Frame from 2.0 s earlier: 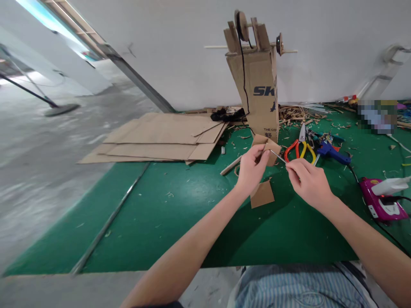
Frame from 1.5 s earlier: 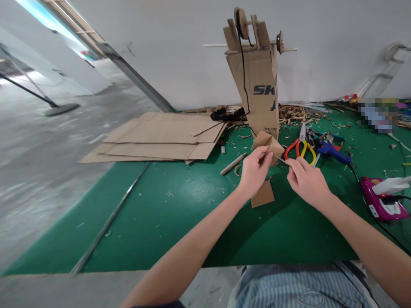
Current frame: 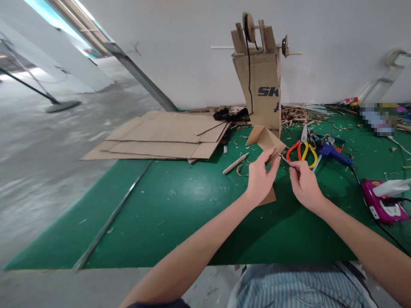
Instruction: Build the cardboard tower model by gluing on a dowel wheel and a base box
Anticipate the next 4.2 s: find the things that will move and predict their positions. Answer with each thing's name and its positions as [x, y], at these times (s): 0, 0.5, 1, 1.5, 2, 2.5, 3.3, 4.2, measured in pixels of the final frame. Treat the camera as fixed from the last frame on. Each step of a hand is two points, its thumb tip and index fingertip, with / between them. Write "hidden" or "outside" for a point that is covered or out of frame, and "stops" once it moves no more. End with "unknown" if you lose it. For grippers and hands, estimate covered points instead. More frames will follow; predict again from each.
left hand: [278, 157]/[279, 152] [279, 159]/[279, 153] [277, 158]/[279, 157] [275, 159]/[279, 156] [275, 161]/[280, 156] [276, 161]/[279, 155] [276, 162]/[282, 155] [276, 163]/[282, 161]

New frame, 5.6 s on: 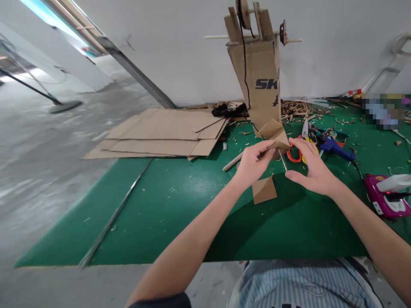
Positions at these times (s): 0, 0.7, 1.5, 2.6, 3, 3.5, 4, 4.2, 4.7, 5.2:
folded U-shaped cardboard piece: [274, 137] [284, 150] [285, 151] [286, 152] [289, 154] [282, 159] [293, 158] [296, 162] [295, 162] [293, 165]
thin pointed metal rod: [283, 161] [286, 168] [286, 164] [288, 154] [289, 150] [282, 156] [290, 160] [295, 157] [292, 156] [289, 158]
left hand: [274, 150]/[282, 144] [284, 159]/[295, 157] [285, 160]/[296, 155] [288, 162]/[298, 158] [278, 159]/[281, 157] [270, 175]/[272, 168] [289, 164]/[287, 163] [297, 173]/[297, 169] [294, 170]/[293, 169] [297, 161]/[293, 163]
right hand: [284, 173]/[285, 141] [282, 181]/[283, 151] [284, 171]/[282, 154] [288, 161]/[286, 159] [309, 144]/[306, 135] [297, 149]/[292, 143] [302, 147]/[299, 145] [304, 146]/[299, 145] [303, 146]/[297, 144] [300, 149]/[292, 146]

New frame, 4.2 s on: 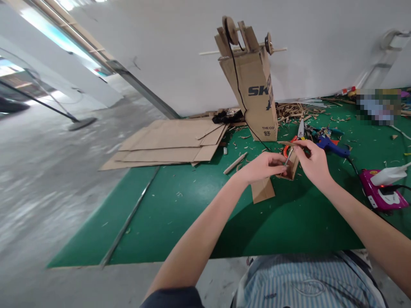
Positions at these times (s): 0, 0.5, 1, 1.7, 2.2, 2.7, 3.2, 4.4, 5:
folded U-shaped cardboard piece: [289, 162] [289, 161] [286, 164] [282, 170] [282, 170] [282, 170] [285, 169] [289, 160] [290, 160]
thin pointed metal rod: [288, 157] [285, 156] [282, 158] [280, 163] [280, 163] [279, 164] [286, 166] [293, 162] [293, 163]
left hand: [290, 172]/[291, 168] [287, 169]/[287, 169] [289, 161]/[287, 163] [287, 157]/[285, 161] [287, 158]/[285, 165] [286, 157]/[285, 164] [290, 163]/[290, 168] [293, 155]/[296, 161] [294, 154]/[296, 160]
right hand: [296, 146]/[292, 145] [295, 146]/[289, 144] [291, 149]/[284, 146] [287, 153]/[279, 149] [288, 153]/[278, 149] [288, 153]/[278, 149] [292, 152]/[287, 149] [293, 145]/[291, 143] [296, 141]/[289, 145]

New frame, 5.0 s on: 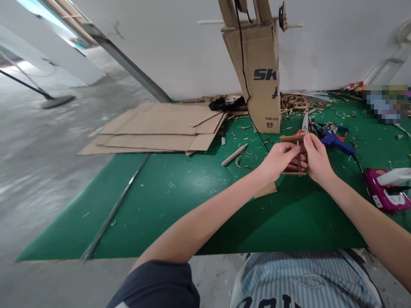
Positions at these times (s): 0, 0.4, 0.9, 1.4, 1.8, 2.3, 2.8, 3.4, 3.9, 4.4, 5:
folded U-shaped cardboard piece: [296, 155] [296, 155] [294, 157] [291, 156] [291, 156] [290, 157] [290, 156] [289, 157] [290, 158] [290, 159] [306, 144]
thin pointed metal rod: [299, 157] [299, 158] [296, 154] [290, 151] [291, 151] [290, 151] [290, 151] [290, 151] [290, 152] [291, 153] [305, 142]
left hand: [301, 148]/[304, 155] [300, 147]/[303, 156] [298, 145]/[302, 150] [295, 145]/[296, 149] [296, 145]/[296, 150] [295, 145]/[296, 151] [294, 145]/[296, 150] [297, 146]/[296, 151] [298, 146]/[296, 152] [299, 147]/[297, 152] [300, 163]/[303, 160]

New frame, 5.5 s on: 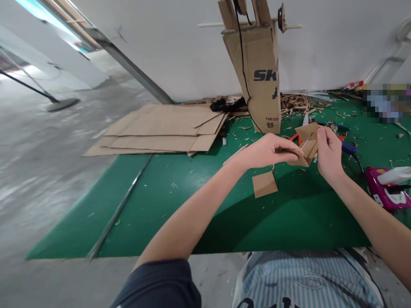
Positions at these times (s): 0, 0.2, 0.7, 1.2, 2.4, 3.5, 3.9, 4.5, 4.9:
folded U-shaped cardboard piece: [306, 144] [306, 143] [299, 139] [281, 135] [281, 127] [285, 123] [279, 122] [279, 122] [271, 125]
thin pointed metal rod: [304, 143] [304, 142] [300, 141] [284, 134] [284, 126] [293, 133] [291, 141] [293, 145] [314, 124]
left hand: [299, 159]/[304, 160] [298, 157]/[303, 158] [295, 150]/[302, 145] [291, 150]/[297, 139] [287, 147]/[296, 132] [285, 144]/[291, 129] [280, 141]/[284, 122] [280, 142]/[285, 126] [276, 140]/[280, 121]
right hand: [321, 128]/[311, 132] [321, 128]/[311, 132] [310, 143]/[311, 127] [300, 150]/[293, 144] [302, 145]/[301, 146] [295, 139]/[301, 153] [294, 150]/[301, 158] [295, 161]/[306, 170] [319, 136]/[334, 147]

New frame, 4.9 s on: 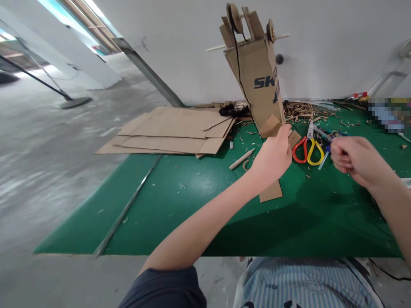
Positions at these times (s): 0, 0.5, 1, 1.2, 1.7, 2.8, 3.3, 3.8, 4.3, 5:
folded U-shaped cardboard piece: [280, 132] [299, 148] [294, 157] [289, 156] [289, 159] [292, 162] [296, 167] [298, 169] [300, 169] [303, 170]
thin pointed metal rod: [322, 133] [308, 132] [304, 137] [298, 142] [297, 152] [295, 154] [297, 154] [298, 154] stops
left hand: [285, 146]/[289, 129] [304, 164]/[309, 161] [286, 144]/[279, 149] [284, 143]/[278, 147] [285, 145]/[286, 148] [288, 147]/[286, 152] [292, 149]/[286, 155] [292, 149]/[289, 157] [294, 150]/[292, 155] [295, 151]/[293, 154]
right hand: [327, 145]/[341, 156] [306, 144]/[307, 152] [303, 149]/[301, 156] [302, 153]/[299, 152] [302, 159]/[297, 161] [297, 159]/[301, 164] [296, 156]/[306, 165] stops

